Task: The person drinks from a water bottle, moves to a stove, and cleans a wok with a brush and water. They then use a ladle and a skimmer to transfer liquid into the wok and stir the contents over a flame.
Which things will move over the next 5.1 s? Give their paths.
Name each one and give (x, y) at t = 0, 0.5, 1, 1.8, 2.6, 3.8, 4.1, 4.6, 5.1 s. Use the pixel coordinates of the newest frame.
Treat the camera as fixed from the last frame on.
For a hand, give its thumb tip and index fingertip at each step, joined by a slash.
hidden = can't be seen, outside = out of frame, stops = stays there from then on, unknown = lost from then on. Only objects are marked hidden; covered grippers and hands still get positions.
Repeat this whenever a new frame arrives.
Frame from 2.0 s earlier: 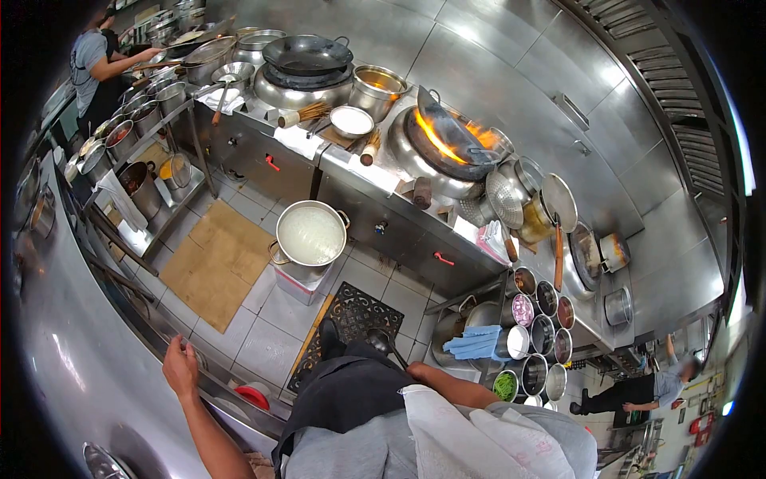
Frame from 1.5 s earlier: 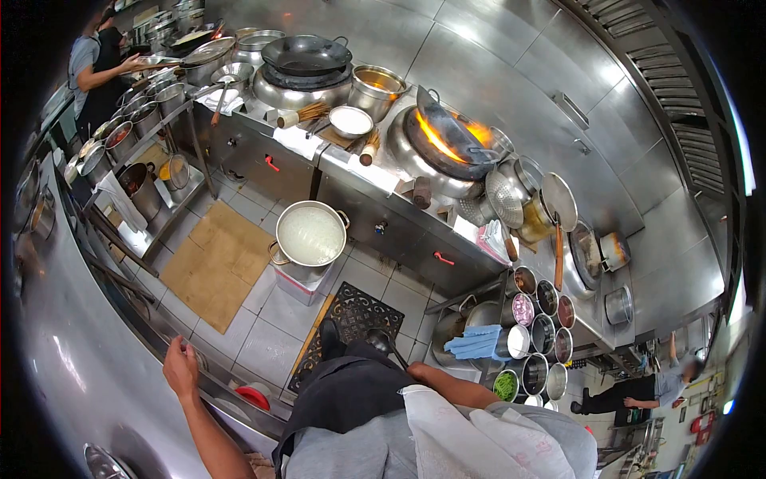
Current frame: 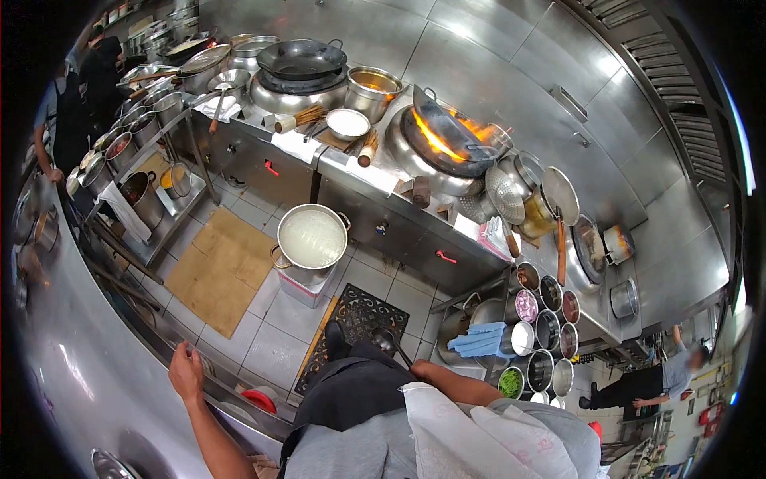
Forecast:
long steel ladle: (397, 348) (397, 349) (396, 349) (396, 349) (396, 349) (396, 348) (396, 348) (395, 349) (386, 316)
right hand: (407, 379)/(410, 377) (405, 374)/(408, 376) (406, 376)/(407, 377) (406, 378)/(407, 377) (406, 376)/(407, 377) (406, 376)/(408, 375) (406, 375)/(408, 376) (406, 376)/(408, 376) (417, 363)/(414, 354)

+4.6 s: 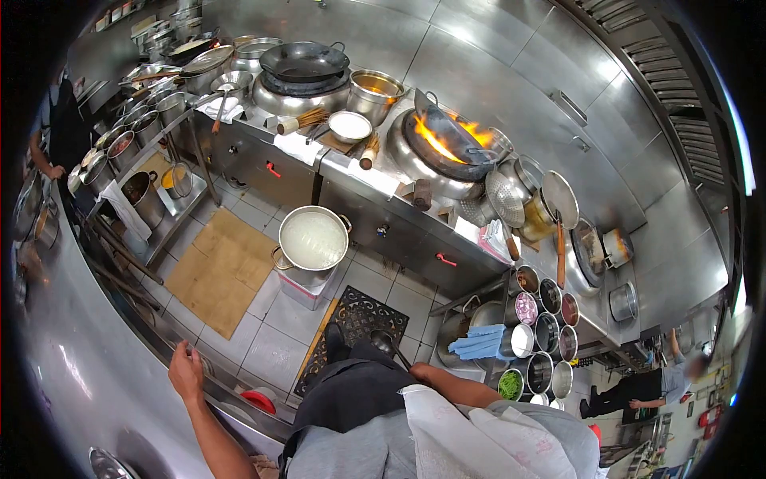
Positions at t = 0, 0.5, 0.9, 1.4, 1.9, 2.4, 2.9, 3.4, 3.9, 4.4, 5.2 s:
long steel ladle: (395, 351) (387, 317) (469, 165) (549, 213) (552, 236) (570, 244) (544, 225) (511, 173) (479, 178) (460, 155) (497, 167)
perforated steel skimmer with wooden handle: (505, 202) (505, 202) (505, 202) (505, 202) (505, 202) (505, 202) (528, 192) (432, 102) (416, 115) (410, 113) (430, 110)
dark two-handled wok: (451, 128) (451, 128) (451, 128) (451, 128) (451, 128) (451, 128) (451, 128) (456, 131) (462, 135) (468, 131) (468, 122)
left hand: (193, 352)/(185, 344) (195, 354)/(188, 344) (208, 351)/(204, 349) (406, 311)/(400, 300) (455, 280)/(456, 262) (514, 238)/(516, 247) (523, 235)/(515, 219) (458, 182)/(443, 156) (415, 180)/(406, 154) (413, 174)/(404, 153) (425, 162)/(418, 141)
right hand: (405, 378)/(408, 378) (418, 364)/(414, 356) (461, 288)/(460, 270) (529, 288)/(531, 279) (535, 303)/(538, 296) (540, 303)/(545, 298) (523, 292)/(529, 285) (508, 218)/(508, 215) (478, 239)/(486, 237) (455, 211)/(457, 215) (498, 211)/(492, 210)

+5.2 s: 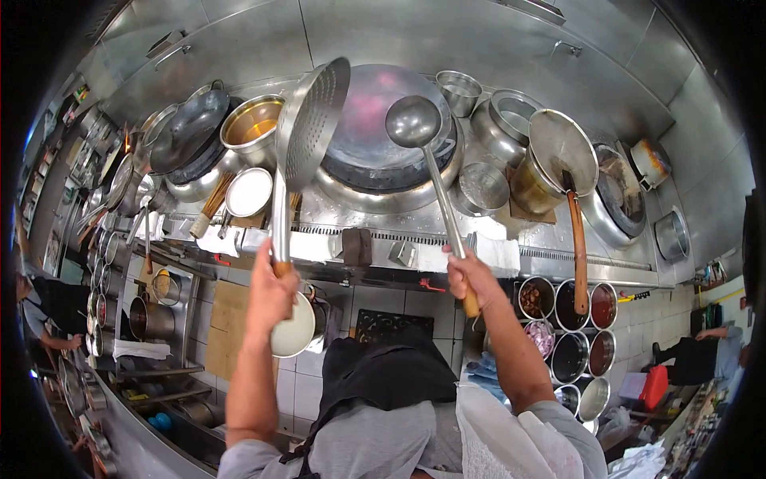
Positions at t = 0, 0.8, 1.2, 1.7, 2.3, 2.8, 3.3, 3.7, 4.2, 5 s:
long steel ladle: (436, 177) (436, 163) (401, 156) (398, 150) (384, 161) (382, 148) (384, 156) (386, 153) (391, 149) (511, 143)
perforated steel skimmer with wooden handle: (305, 138) (359, 96) (383, 88) (393, 86) (389, 89) (392, 86) (394, 87) (398, 89) (396, 86) (356, 102)
left hand: (293, 273)/(278, 236) (322, 71)/(320, 69) (340, 57)/(344, 53) (342, 53)/(348, 49) (337, 62)/(346, 55) (341, 56)/(345, 53) (342, 55)/(349, 51) (344, 54)/(348, 51) (344, 52)/(350, 49) (296, 103)/(298, 100)
right hand: (452, 258)/(447, 252) (469, 261)/(478, 237) (450, 191)/(444, 172) (443, 192)/(437, 176) (430, 201)/(424, 180) (428, 188)/(427, 168) (435, 188)/(435, 171) (441, 190)/(436, 165) (441, 182)/(432, 166) (466, 280)/(482, 264)

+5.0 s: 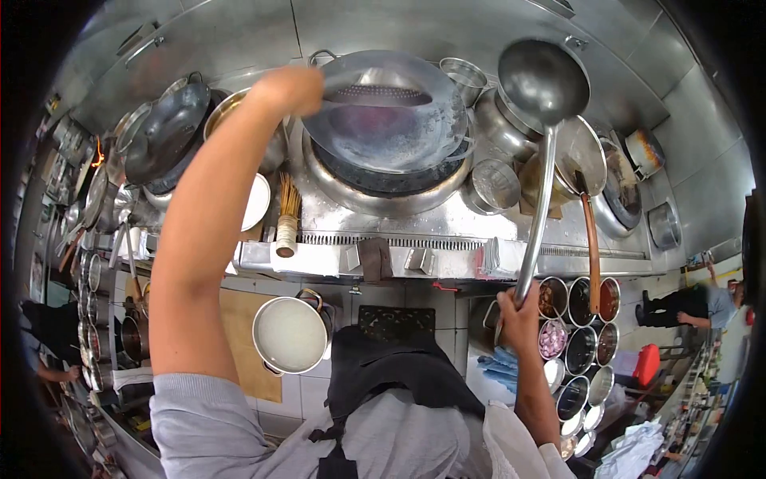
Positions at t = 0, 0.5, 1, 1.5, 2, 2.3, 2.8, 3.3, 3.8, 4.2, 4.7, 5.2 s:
long steel ladle: (548, 156) (505, 191) (540, 183) (506, 229) (498, 199) (523, 161) (466, 190) (443, 195) (500, 195) (514, 192) (452, 161) (431, 182)
perforated steel skimmer with wooden handle: (365, 95) (312, 87) (264, 98) (299, 35) (304, 62) (307, 91) (310, 166) (335, 188) (271, 188) (287, 181) (288, 182) (282, 189)
dark two-handled wok: (382, 114) (382, 114) (382, 114) (382, 114) (382, 114) (382, 114) (413, 129) (409, 124) (398, 126) stops
left hand: (308, 101)/(309, 96) (294, 240)/(271, 203) (261, 255)/(231, 218) (276, 116)/(265, 94) (284, 145)/(280, 133) (278, 217)/(267, 180) (310, 348)/(276, 300) (341, 370)/(305, 329) (310, 360)/(274, 323) (313, 350)/(278, 312) (306, 348)/(274, 308) (302, 344)/(270, 305)
right hand: (501, 296)/(516, 279) (499, 319)/(508, 301) (533, 281)/(550, 259) (476, 335)/(485, 327) (488, 290)/(503, 273) (505, 238)/(518, 225) (472, 316)/(486, 291) (462, 297)/(473, 277) (468, 286)/(485, 270) (480, 277)/(493, 265) (438, 278)/(451, 258) (430, 286)/(443, 264)

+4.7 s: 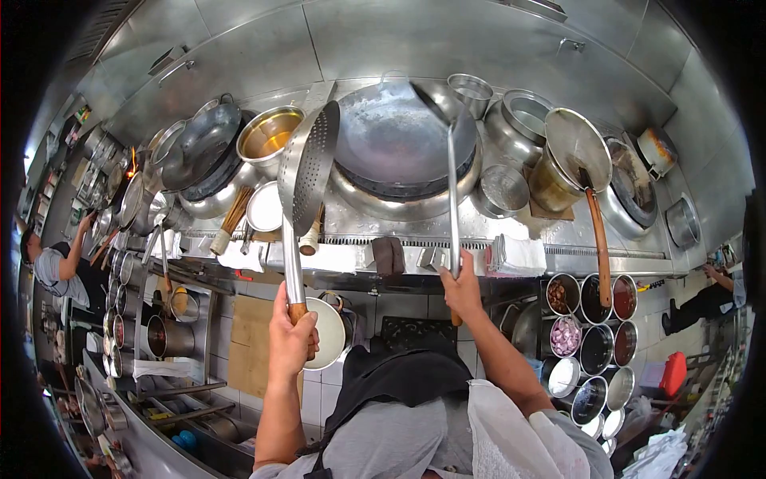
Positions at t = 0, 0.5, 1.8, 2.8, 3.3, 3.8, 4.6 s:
long steel ladle: (451, 162) (434, 183) (566, 182) (543, 222) (557, 240) (565, 241) (565, 246)
perforated steel skimmer with wooden handle: (306, 180) (303, 186) (369, 126) (515, 195) stops
left hand: (313, 316)/(289, 283) (310, 313)/(286, 281) (377, 291)/(353, 248) (484, 312)/(475, 306) (471, 303)/(469, 296) (469, 299)/(466, 298) (469, 294)/(466, 294)
right hand: (443, 269)/(456, 251) (437, 278)/(449, 257) (517, 307)/(537, 285) (544, 339)/(556, 311) (554, 366)/(566, 338) stops

